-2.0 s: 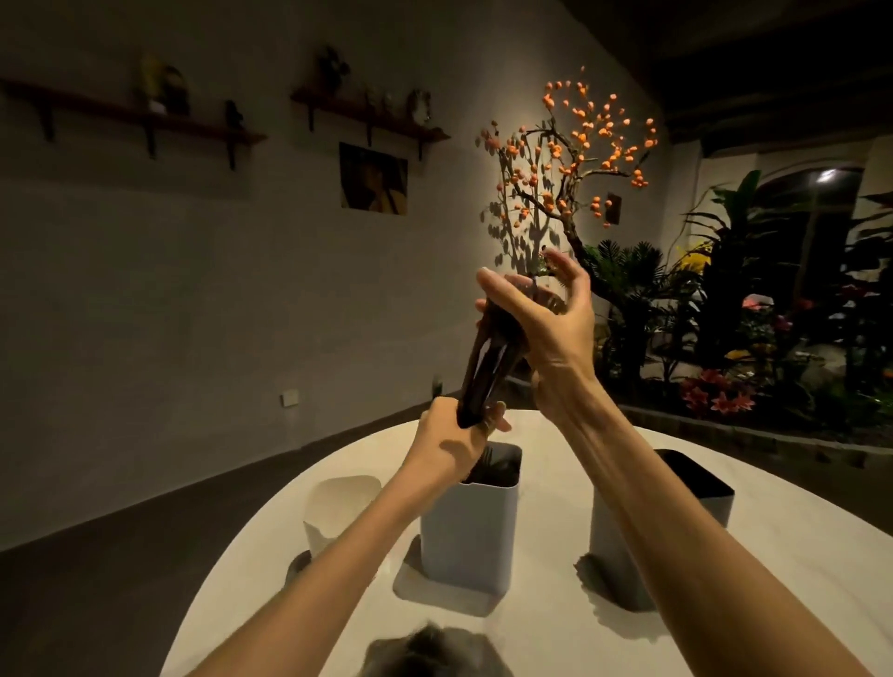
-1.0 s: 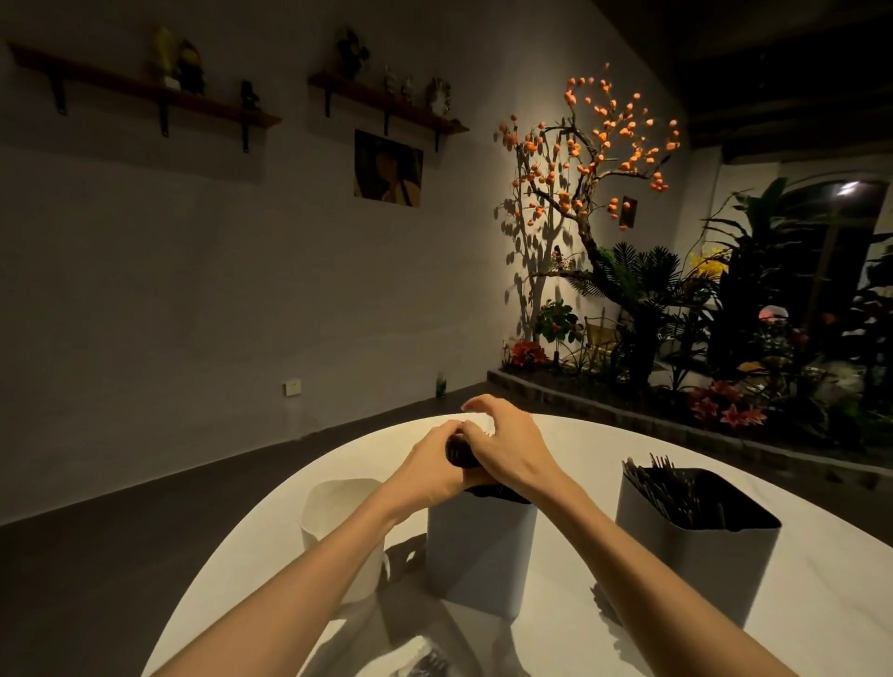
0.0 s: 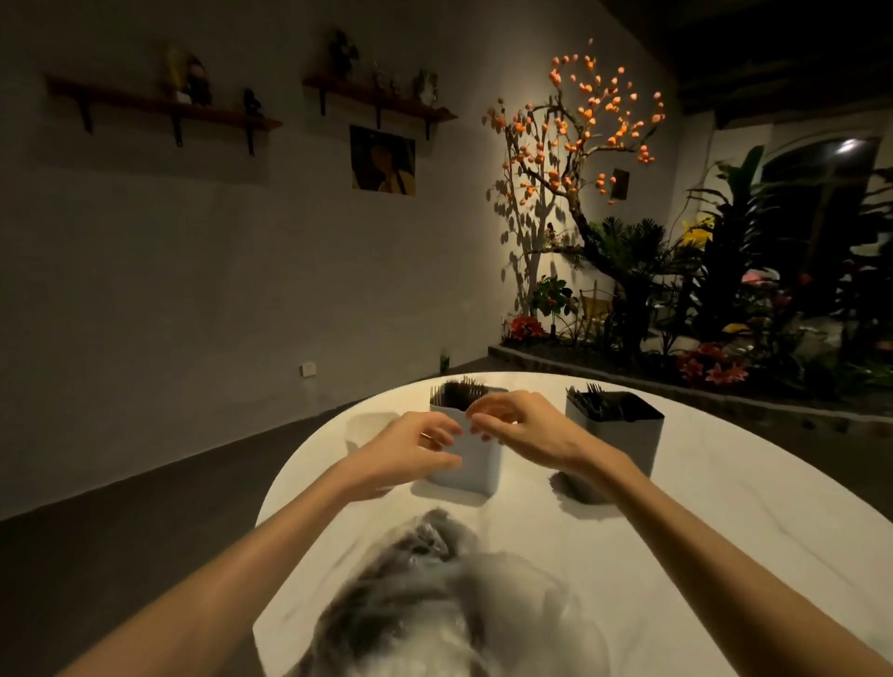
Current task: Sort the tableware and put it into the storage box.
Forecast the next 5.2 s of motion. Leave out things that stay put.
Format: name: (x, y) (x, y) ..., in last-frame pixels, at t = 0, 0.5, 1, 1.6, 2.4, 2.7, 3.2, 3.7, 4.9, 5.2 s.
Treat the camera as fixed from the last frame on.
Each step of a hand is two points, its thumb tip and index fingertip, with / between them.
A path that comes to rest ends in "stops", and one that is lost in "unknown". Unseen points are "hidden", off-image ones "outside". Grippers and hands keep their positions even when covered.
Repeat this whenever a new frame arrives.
translucent plastic bag: (446, 607) (444, 622) (413, 609) (427, 564) (424, 566) (421, 577) (424, 552) (461, 520) (562, 663) (533, 664)
bundle of black plastic forks: hidden hidden hidden (408, 569) (411, 588) (402, 599) (415, 529) (467, 489) (621, 529) (606, 589)
left hand: (460, 460)/(463, 433) (486, 672)/(502, 549) (421, 575)/(413, 509) (351, 572)/(378, 457) (363, 567)/(380, 445) (357, 586)/(384, 453) (294, 530)/(368, 462) (405, 468)/(389, 364) (596, 616)/(580, 602) (610, 519)/(606, 539)
right hand: (473, 416)/(466, 415) outside/(524, 651) (471, 610)/(436, 594) (425, 581)/(414, 544) (409, 598)/(371, 557) (415, 606)/(396, 584) (426, 540)/(429, 548) (474, 506)/(476, 516) (591, 483)/(589, 494) (568, 541)/(569, 559)

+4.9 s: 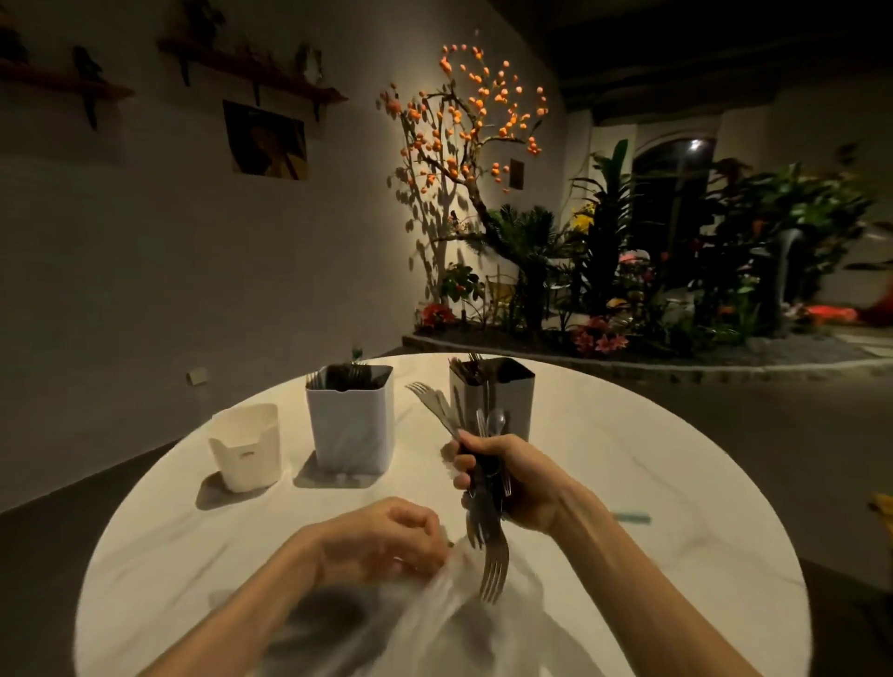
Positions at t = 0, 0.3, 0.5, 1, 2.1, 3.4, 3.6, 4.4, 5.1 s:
translucent plastic bag: (440, 621) (403, 611) stops
bundle of black plastic forks: (483, 482) (479, 543) (471, 551) (424, 512) (430, 521) (427, 528) (418, 520) (427, 522) (426, 524)
left hand: (453, 566)/(442, 557) (479, 476)/(483, 497) (479, 485)/(487, 506) (416, 461)/(423, 462) (436, 477)/(447, 468) (439, 483)/(441, 477) (421, 468)/(422, 477) (424, 468)/(433, 461) (442, 483)/(433, 469)
right hand: (455, 443)/(453, 454) (445, 505)/(445, 521) (433, 516)/(428, 518) (429, 514)/(434, 500) (486, 465)/(489, 465) (510, 454)/(491, 454) (487, 475)/(464, 474) (453, 483)/(449, 473) (445, 477)/(455, 485)

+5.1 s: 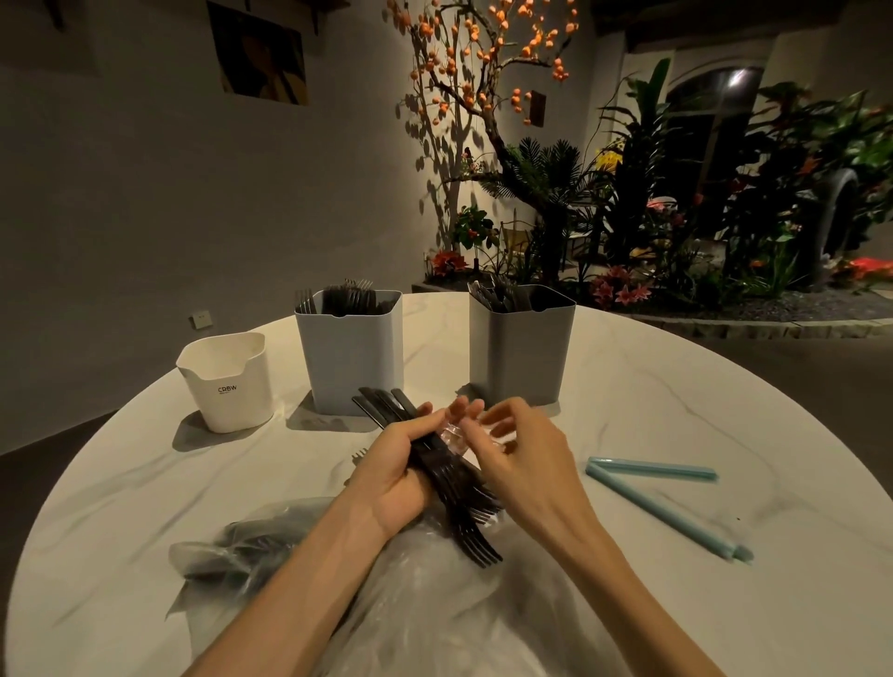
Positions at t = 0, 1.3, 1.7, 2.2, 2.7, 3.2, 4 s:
bundle of black plastic forks: (437, 466) (436, 488) (432, 485) (444, 488) (439, 481) (423, 466) (138, 352)
small clear plastic spoons: (453, 438) (485, 402) (501, 394) (472, 415) (479, 406) (458, 411) (226, 275)
left hand: (457, 419)/(446, 402) (492, 422)/(498, 429) (474, 408)/(484, 423) (477, 422)/(487, 434) (469, 416)/(483, 426) (459, 391)/(474, 405) (172, 281)/(200, 287)
right hand: (462, 411)/(474, 421) (501, 402)/(500, 391) (495, 403)/(479, 406) (471, 441)/(468, 423) (476, 417)/(470, 410) (463, 421)/(451, 401) (227, 254)/(219, 243)

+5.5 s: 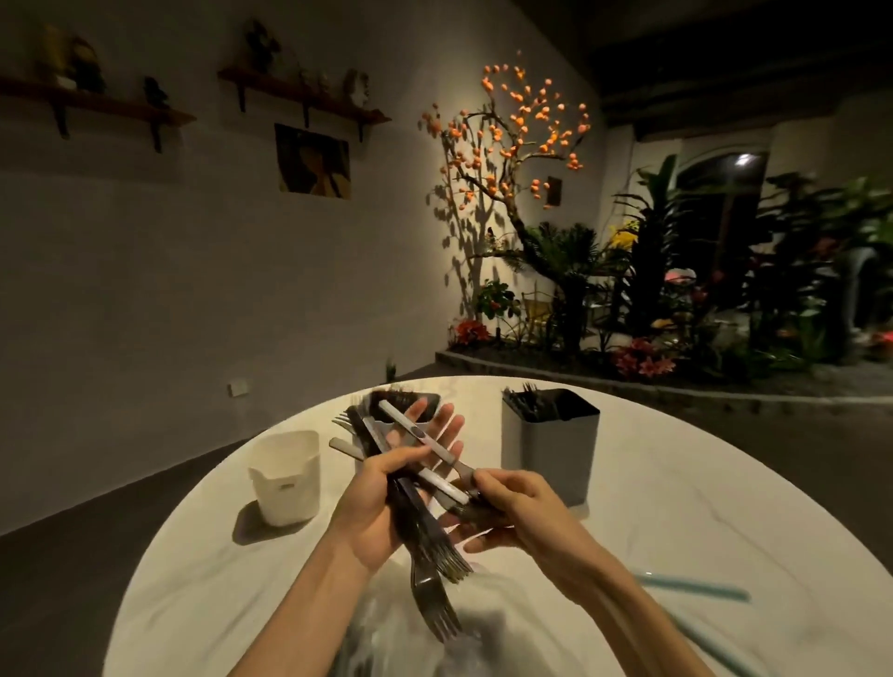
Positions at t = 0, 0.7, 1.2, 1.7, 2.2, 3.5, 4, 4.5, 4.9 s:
bundle of black plastic forks: (407, 505) (460, 563) (461, 571) (473, 576) (480, 580) (463, 549) (460, 538) (475, 486) (580, 493)
left hand: (430, 444)/(440, 403) (488, 530)/(514, 476) (488, 509)/(499, 479) (489, 503)/(513, 495) (504, 512)/(534, 505) (443, 463)/(473, 456) (423, 458)/(451, 451) (421, 464)/(455, 454) (516, 492)/(540, 488)
right hand: (473, 470)/(445, 489) (523, 510)/(508, 514) (546, 502)/(543, 492) (510, 528)/(508, 521) (570, 484)/(573, 468) (564, 455)/(552, 488) (497, 521)/(516, 537) (503, 495)/(524, 517) (574, 454)/(572, 479)

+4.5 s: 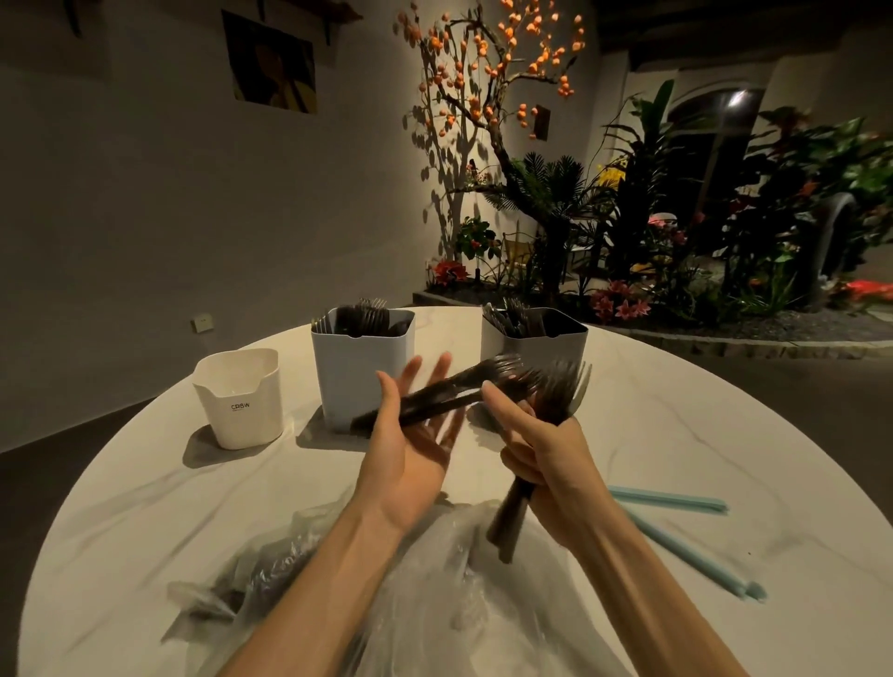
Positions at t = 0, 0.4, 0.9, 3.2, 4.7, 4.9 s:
bundle of black plastic forks: (449, 394) (564, 400) (579, 430) (393, 239) (356, 317) (356, 317)
left hand: (389, 373)/(427, 363) (495, 400)/(521, 399) (584, 499)/(576, 484) (420, 258)/(399, 230) (325, 328)/(332, 287) (312, 324)/(317, 287)
right hand: (481, 400)/(504, 425) (563, 357)/(559, 384) (549, 366)/(545, 403) (365, 165)/(377, 174) (328, 236)/(347, 230) (320, 274)/(329, 282)

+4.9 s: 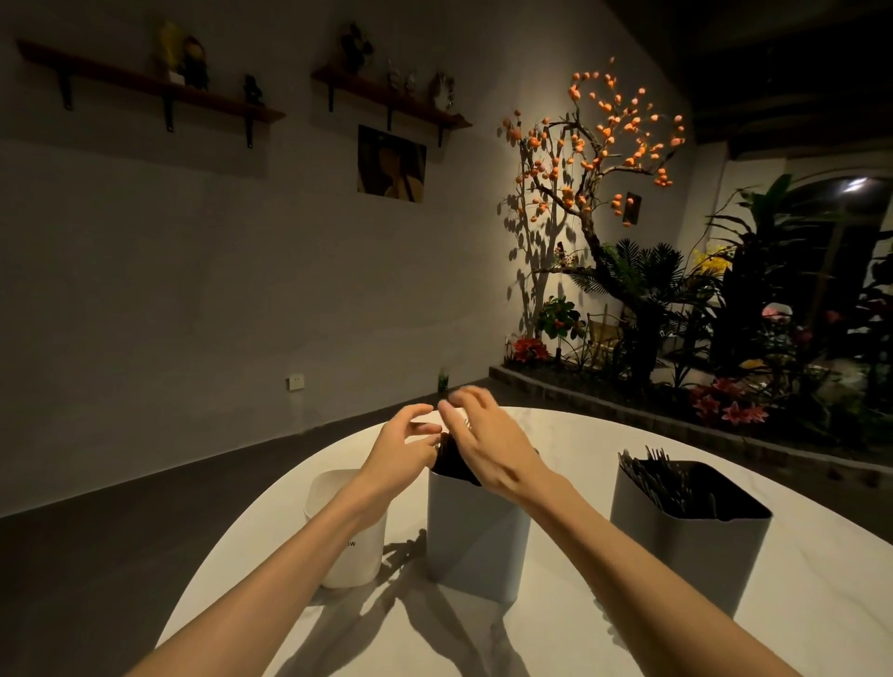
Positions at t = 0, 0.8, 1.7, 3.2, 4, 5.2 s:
bundle of black plastic cutlery: hidden hidden hidden outside outside (657, 506)
left hand: (427, 457)/(434, 413) (434, 462)/(465, 432) outside outside outside/(438, 575) (398, 593)/(469, 522)
right hand: (445, 407)/(448, 409) (517, 414)/(507, 427) outside outside outside (676, 589)/(691, 615)

